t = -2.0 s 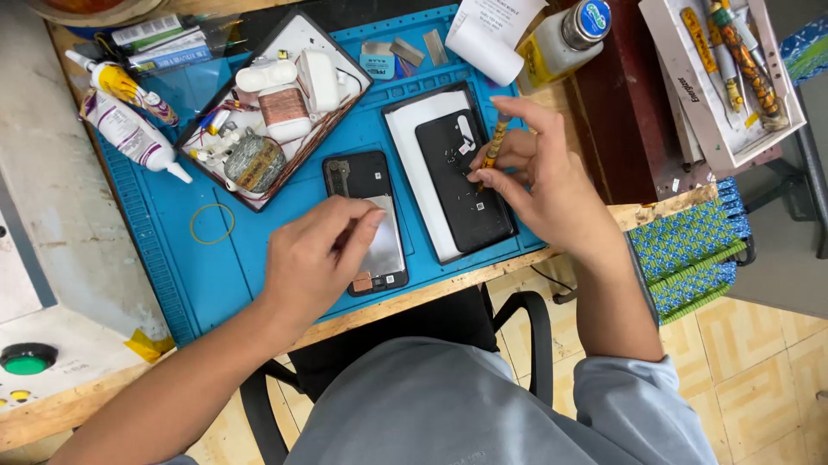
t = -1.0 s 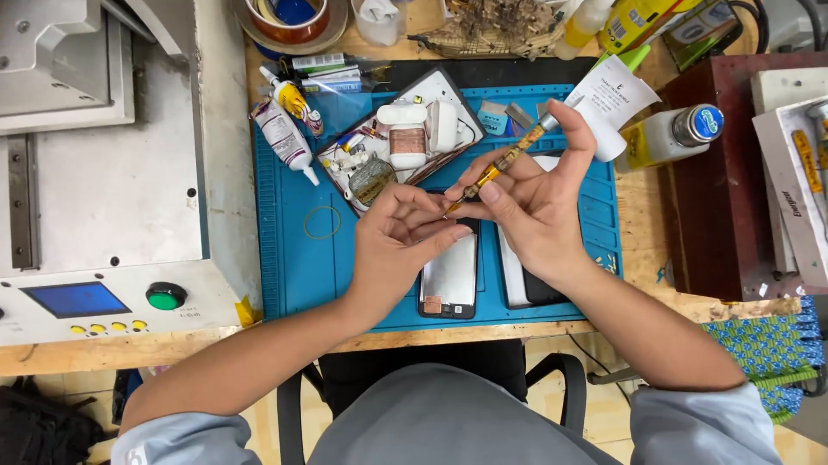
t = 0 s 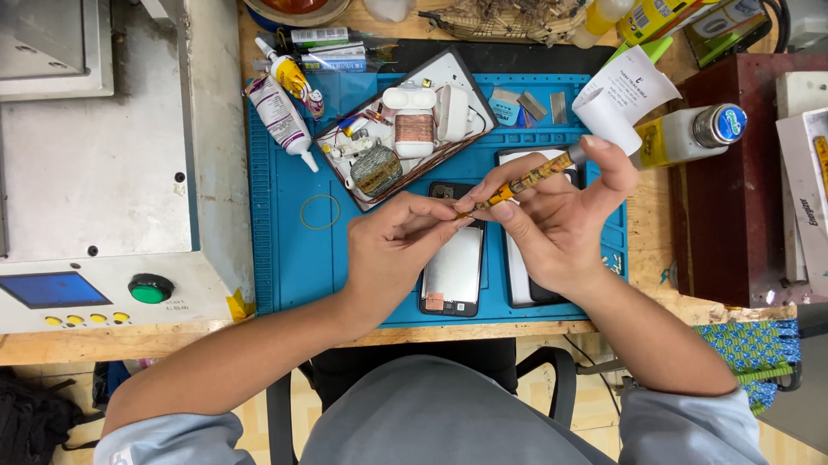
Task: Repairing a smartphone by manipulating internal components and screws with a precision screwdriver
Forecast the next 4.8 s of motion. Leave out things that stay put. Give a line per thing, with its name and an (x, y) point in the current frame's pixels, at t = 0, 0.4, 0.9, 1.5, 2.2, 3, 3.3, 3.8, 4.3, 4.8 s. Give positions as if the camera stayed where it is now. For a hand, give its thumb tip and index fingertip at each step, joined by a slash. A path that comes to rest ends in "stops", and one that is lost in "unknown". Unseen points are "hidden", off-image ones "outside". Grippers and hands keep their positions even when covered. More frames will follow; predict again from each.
orange patterned precision screwdriver: (523, 182) (509, 197) (491, 215) (495, 142) (463, 163) (469, 165) (465, 168) (677, 146) (616, 190) (492, 142)
left hand: (462, 228)/(452, 214) (456, 225)/(455, 210) (451, 215)/(451, 209) (481, 279)/(472, 283) (479, 272)/(475, 271) (476, 248)/(437, 243) (476, 251)/(440, 241) (473, 249)/(449, 219) (477, 254)/(455, 218) (441, 231)/(413, 206)
right hand: (499, 204)/(572, 153) (486, 213)/(549, 187) (470, 223)/(513, 209) (475, 168)/(511, 114) (469, 178)/(467, 140) (465, 187)/(476, 143) (465, 175)/(464, 146) (610, 162)/(745, 112) (582, 210)/(661, 153) (463, 185)/(545, 68)

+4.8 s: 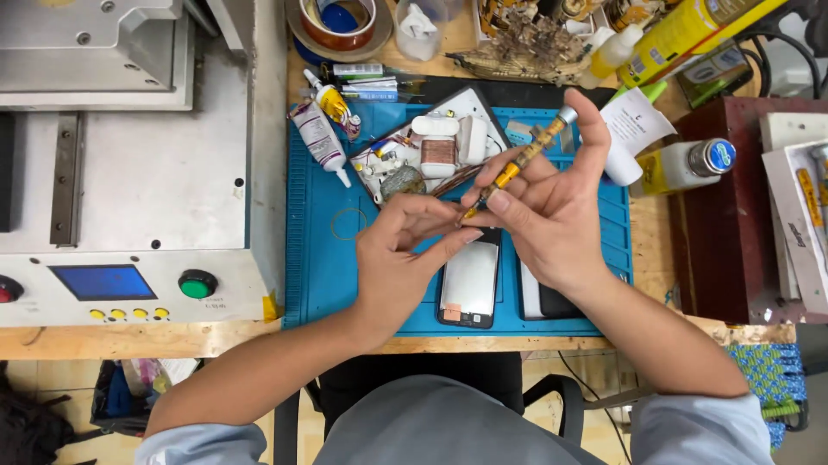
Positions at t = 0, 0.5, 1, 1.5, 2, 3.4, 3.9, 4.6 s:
orange patterned precision screwdriver: (520, 161) (540, 179) (539, 187) (504, 213) (487, 220) (484, 224) (644, 206) (624, 242)
left hand: (472, 238)/(449, 215) (469, 236)/(459, 227) (476, 235)/(473, 212) (466, 254)/(458, 218) (466, 252)/(456, 216) (464, 257)/(451, 228) (469, 255)/(449, 238) (472, 266)/(463, 236)
right hand: (494, 197)/(566, 101) (499, 211)/(594, 139) (500, 213)/(573, 169) (494, 237)/(516, 192) (480, 252)/(496, 203) (484, 230)/(485, 216) (591, 218)/(709, 187) (595, 258)/(662, 219)

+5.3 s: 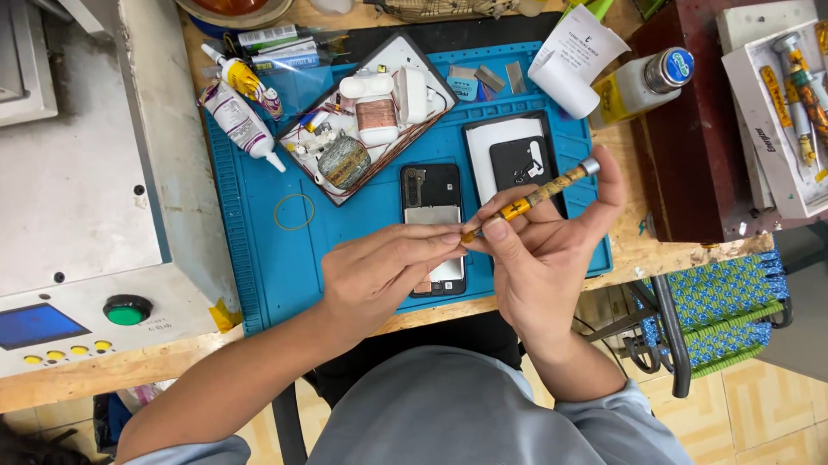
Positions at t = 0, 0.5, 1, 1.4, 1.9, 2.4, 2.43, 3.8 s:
orange patterned precision screwdriver: (533, 198) (542, 222) (512, 193) (488, 178) (483, 178) (481, 181) (480, 181) (463, 196)
left hand: (455, 259)/(455, 243) (456, 249)/(452, 236) (451, 233)/(444, 204) (431, 225)/(428, 196) stops
right hand: (489, 217)/(589, 155) (495, 222)/(621, 205) (481, 207)/(546, 178) (472, 198)/(509, 154) (466, 199)/(500, 155) (465, 201)/(498, 158) (464, 201)/(498, 158) (461, 199)/(466, 181)

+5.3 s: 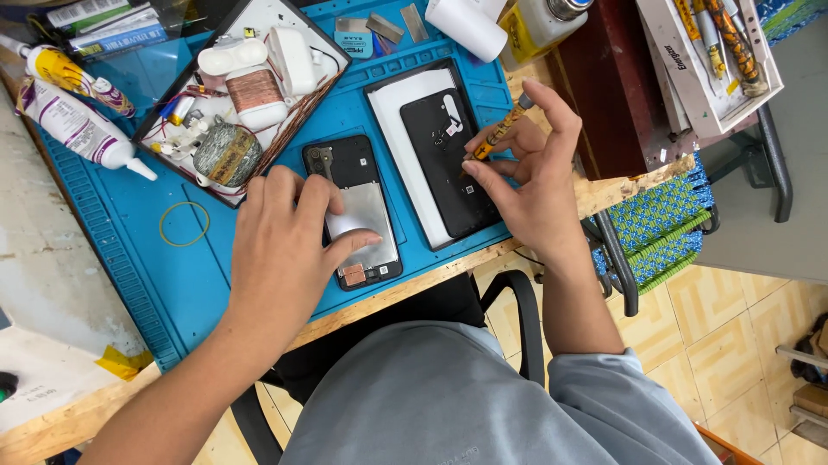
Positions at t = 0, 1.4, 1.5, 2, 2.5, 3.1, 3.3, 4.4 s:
orange patterned precision screwdriver: (498, 132) (420, 195) (404, 200) (359, 159) (305, 171) (303, 175) (305, 174) (295, 177)
left hand: (376, 239)/(330, 212) (335, 232)/(328, 215) (332, 227)/(326, 210) (328, 220)/(292, 149) (225, 197)/(225, 150) (228, 195)/(225, 151) stops
right hand: (469, 163)/(525, 92) (375, 199)/(492, 176) (365, 204)/(459, 191) (334, 173)/(385, 127) (306, 197)/(307, 141) (306, 201)/(298, 151) (305, 198)/(300, 150) (310, 189)/(297, 144)

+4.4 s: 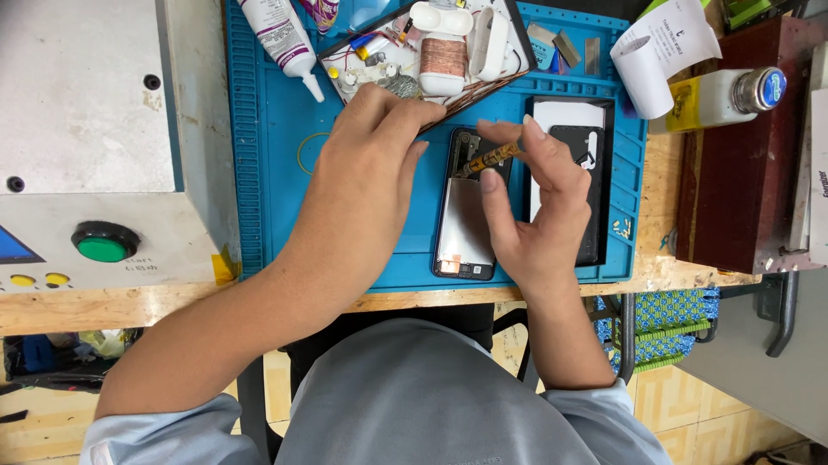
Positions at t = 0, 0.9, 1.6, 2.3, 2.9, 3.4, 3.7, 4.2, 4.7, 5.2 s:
orange patterned precision screwdriver: (493, 156) (483, 164) (582, 179) (661, 191) (620, 199) (629, 205) (664, 231) (656, 90) (530, 88) (516, 101)
left hand: (420, 143)/(442, 110) (436, 141)/(445, 113) (464, 134)/(467, 105) (511, 187)/(512, 182) (534, 246)/(526, 214) (527, 238)/(534, 221) (527, 230)/(541, 213) (502, 230)/(493, 203) (496, 224)/(475, 190) (495, 219)/(473, 191)
right hand: (489, 171)/(528, 129) (478, 170)/(504, 145) (456, 163)/(458, 130) (617, 211)/(710, 164) (573, 218)/(711, 172) (572, 219)/(731, 187) (563, 210)/(806, 247) (579, 109)/(746, 51) (495, 121)/(567, 51) (487, 128)/(549, 59)

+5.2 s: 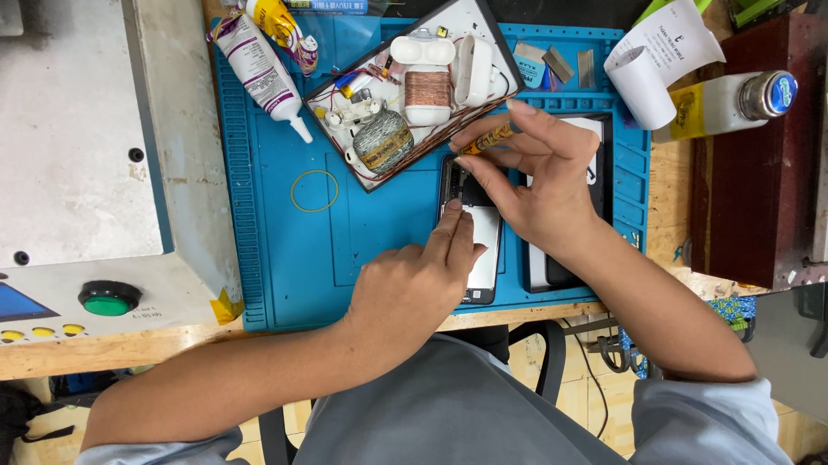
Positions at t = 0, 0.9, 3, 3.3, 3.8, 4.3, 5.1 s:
orange patterned precision screwdriver: (488, 138) (469, 151) (688, 225) (700, 220) (642, 150) (659, 185) (606, 254)
right hand: (466, 161)/(511, 102) (458, 169)/(482, 124) (642, 247)/(734, 186) (651, 251)/(748, 184) (593, 195)/(759, 36) (586, 214)/(790, 122) (557, 232)/(697, 256)

